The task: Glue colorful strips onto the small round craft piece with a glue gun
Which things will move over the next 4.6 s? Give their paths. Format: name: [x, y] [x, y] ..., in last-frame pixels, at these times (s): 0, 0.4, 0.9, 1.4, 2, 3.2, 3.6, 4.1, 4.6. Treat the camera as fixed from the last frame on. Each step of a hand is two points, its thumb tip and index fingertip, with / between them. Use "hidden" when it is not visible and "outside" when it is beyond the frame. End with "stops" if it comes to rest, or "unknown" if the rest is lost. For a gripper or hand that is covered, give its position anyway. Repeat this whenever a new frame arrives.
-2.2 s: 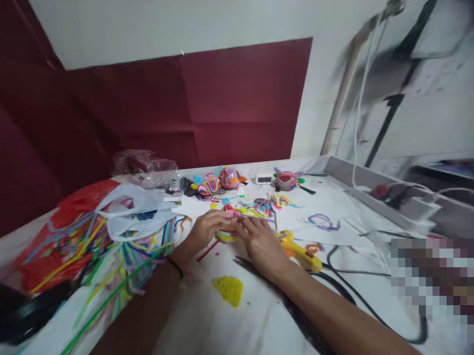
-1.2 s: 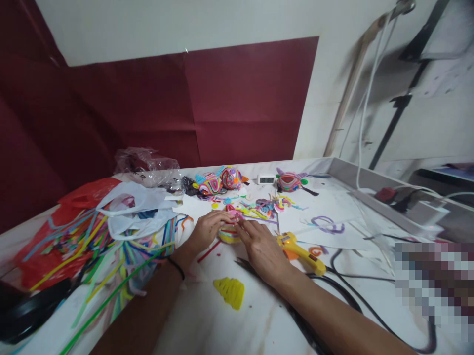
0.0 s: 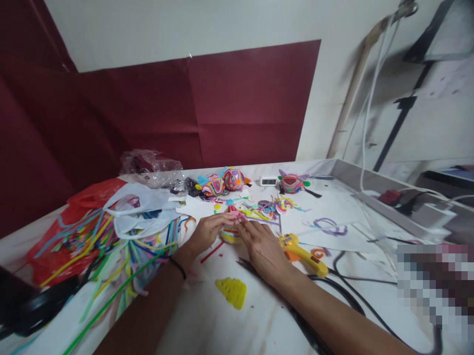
red pipe cleaner strip: [214, 249] [214, 249] [214, 250] [213, 250] [213, 251] [214, 250] [214, 250] [227, 229] [228, 227]
left hand: [225, 225]/[235, 227] [225, 225]/[235, 225] [225, 225]/[237, 224] [225, 225]/[235, 226] [223, 224]/[234, 223] [217, 228]/[221, 230] stops
right hand: [243, 240]/[236, 226] [241, 241]/[235, 227] [242, 240]/[233, 230] [242, 243]/[232, 228] [241, 244]/[233, 224] [241, 250]/[233, 226] [240, 248]/[233, 226] stops

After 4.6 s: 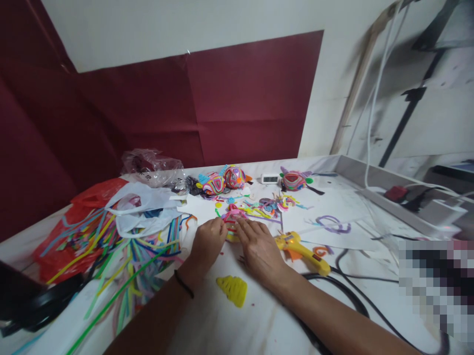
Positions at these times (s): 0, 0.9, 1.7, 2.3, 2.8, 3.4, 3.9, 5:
red pipe cleaner strip: [228, 226] [227, 228] [216, 248] stops
left hand: [221, 224]/[222, 232] [219, 228]/[224, 231] [223, 225]/[227, 225] stops

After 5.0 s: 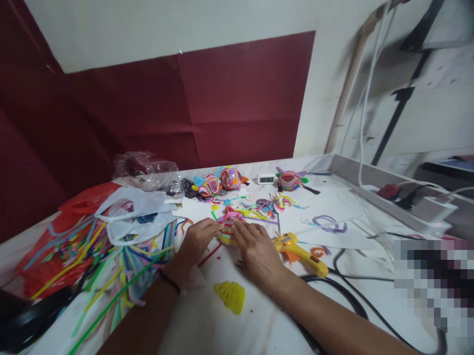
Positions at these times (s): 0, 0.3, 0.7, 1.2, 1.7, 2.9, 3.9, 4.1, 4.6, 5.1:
red pipe cleaner strip: [212, 253] [211, 254] [211, 255] [211, 255] [213, 253] [215, 250] [217, 249] [218, 248] [226, 232] [227, 233]
right hand: [241, 248]/[230, 229] [238, 250]/[230, 228] [239, 257]/[229, 228] [241, 257]/[230, 228] [240, 256]/[230, 229] [244, 254]/[230, 231] [242, 252]/[231, 228] [248, 243]/[230, 227] [253, 240]/[231, 229] [252, 242]/[231, 230]

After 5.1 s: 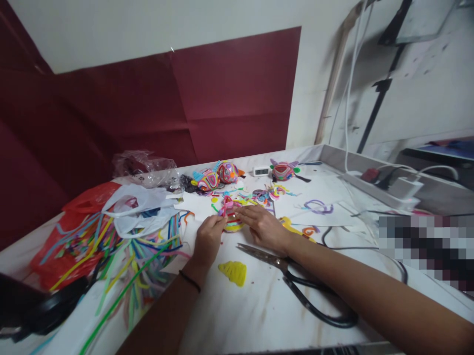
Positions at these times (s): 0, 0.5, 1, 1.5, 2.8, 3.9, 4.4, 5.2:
red pipe cleaner strip: [227, 220] [227, 219] [225, 221] [221, 231] stops

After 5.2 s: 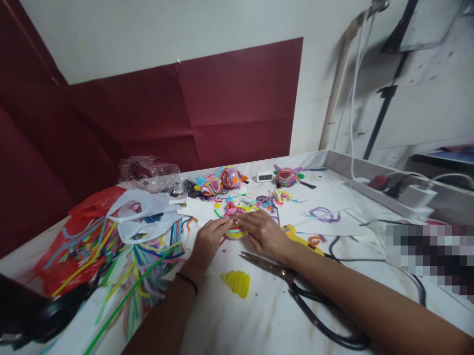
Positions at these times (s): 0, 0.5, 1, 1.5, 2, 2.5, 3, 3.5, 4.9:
yellow glue gun: [297, 237] [297, 237] [297, 237] [297, 237] [297, 237] [297, 237] [297, 237] [297, 237] [287, 235]
right hand: [248, 233]/[233, 223] [249, 232]/[232, 222] [253, 220]/[238, 211] [254, 223]/[238, 210] [253, 223]/[238, 211] [253, 223]/[239, 211] [277, 239]/[260, 231] [336, 305]/[312, 295] [300, 245]/[303, 246]

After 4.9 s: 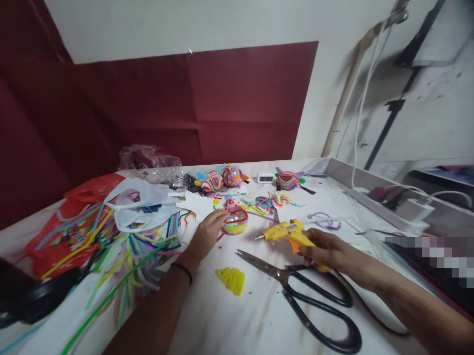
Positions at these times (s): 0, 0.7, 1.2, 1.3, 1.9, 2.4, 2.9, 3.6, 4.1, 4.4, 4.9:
yellow glue gun: [292, 234] [256, 226] [249, 227] [249, 227] stops
right hand: [298, 247]/[300, 248] [266, 243]/[266, 240] [259, 241]/[261, 243] [259, 241]/[259, 241] [258, 240]/[252, 233] [258, 239]/[252, 233] [258, 237]/[253, 234] [257, 240]/[251, 232] [258, 240]/[251, 233] [260, 241]/[252, 237] [258, 238]/[251, 233]

